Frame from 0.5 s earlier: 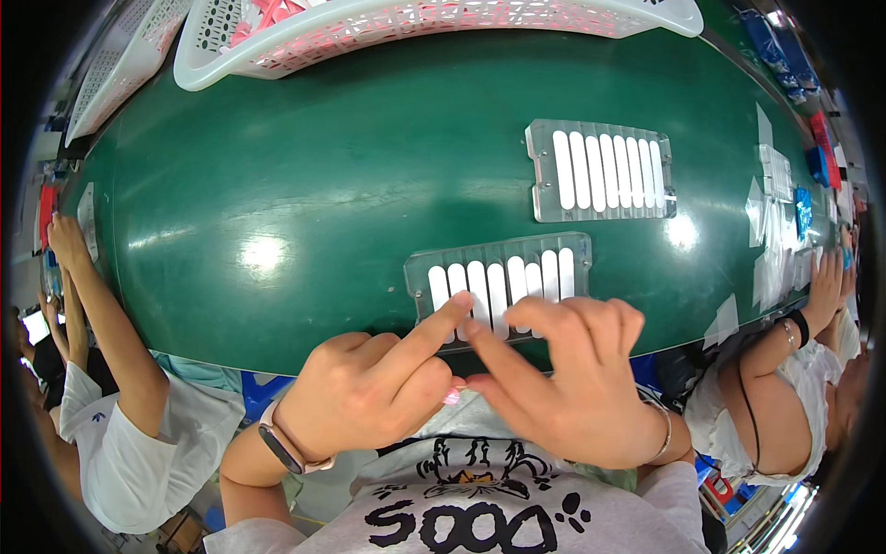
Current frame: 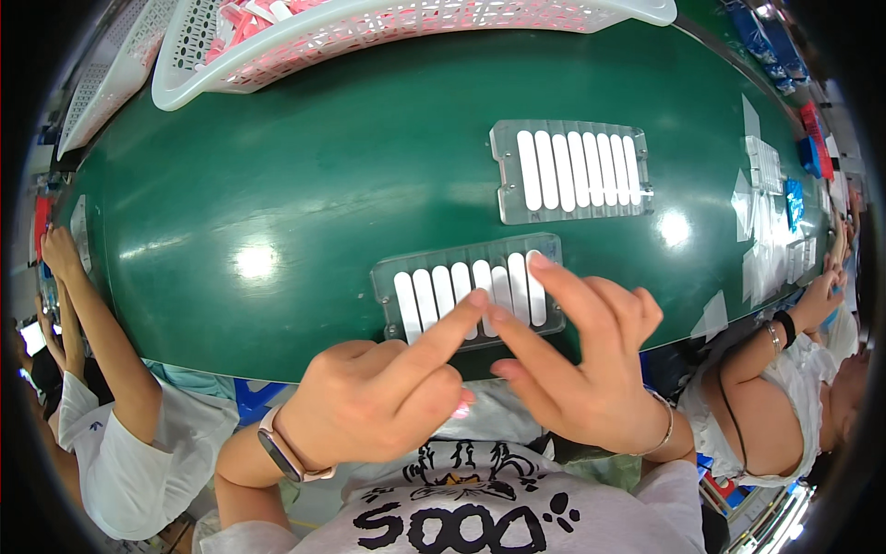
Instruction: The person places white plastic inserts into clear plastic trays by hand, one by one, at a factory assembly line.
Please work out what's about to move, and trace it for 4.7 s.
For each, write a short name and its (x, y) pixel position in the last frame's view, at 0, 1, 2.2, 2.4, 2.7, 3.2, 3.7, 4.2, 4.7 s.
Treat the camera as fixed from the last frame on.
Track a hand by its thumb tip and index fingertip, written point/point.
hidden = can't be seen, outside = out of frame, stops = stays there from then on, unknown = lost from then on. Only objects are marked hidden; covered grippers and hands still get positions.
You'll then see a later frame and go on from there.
clear tray filled with white inserts: (468, 294) (470, 294) (546, 274) (546, 274) (555, 266) (648, 223) (644, 217) stops
clear tray filled with white inserts: (572, 170) (572, 170) (572, 170) (572, 170) (572, 170) (743, 208) (729, 205) stops
clear slotted plastic tray: (763, 163) (763, 163) (763, 163) (763, 163) (751, 160) (800, 146) (451, 260) (444, 256) (444, 256)
bunch of pink and white inserts: (461, 409) (479, 411) hidden hidden hidden (493, 319) (303, 345) (386, 369) (423, 358)
left hand: (452, 378)/(412, 386) (466, 382)/(422, 395) (458, 363)/(439, 377) (441, 391)/(425, 404) (467, 391)/(446, 409) (481, 266)/(522, 319) (326, 322)/(341, 353) (366, 309)/(423, 364) (447, 368)/(497, 322)
right hand: (510, 370)/(508, 316) (518, 353)/(528, 285) (674, 272)/(683, 189) (753, 207)/(738, 147) (769, 197)/(746, 131) (785, 173)/(803, 120) (472, 329)/(436, 200) (423, 388)/(419, 326) (477, 347)/(461, 313)

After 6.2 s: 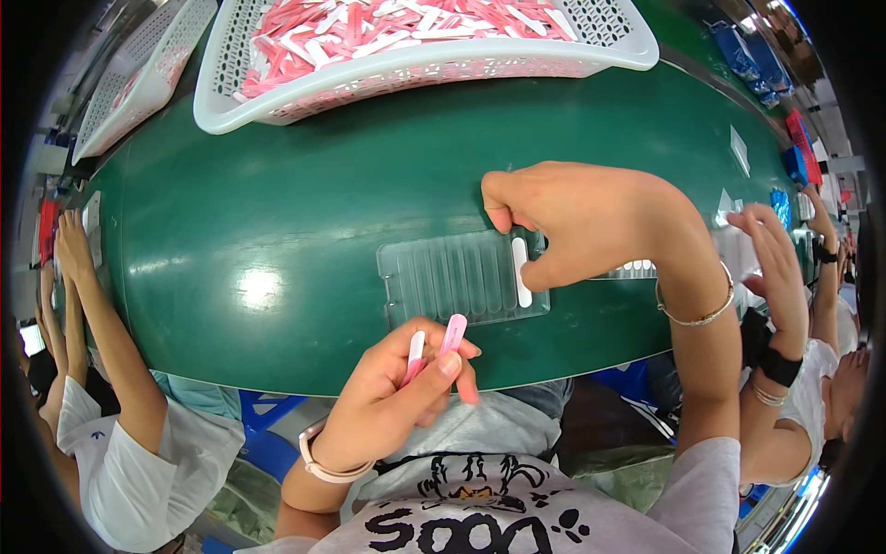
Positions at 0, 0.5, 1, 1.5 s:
bunch of pink and white inserts: (414, 360) (402, 367) (407, 347) (411, 342)
white and pink plastic insert: (451, 339) (453, 346) (502, 290) (502, 278)
left hand: (451, 355)/(467, 355) (453, 362)/(463, 367) (440, 338)/(465, 329) (443, 334)/(469, 332)
right hand: (534, 262)/(514, 221) (483, 381)/(477, 352) (524, 318)/(528, 312) (517, 329)/(524, 311)

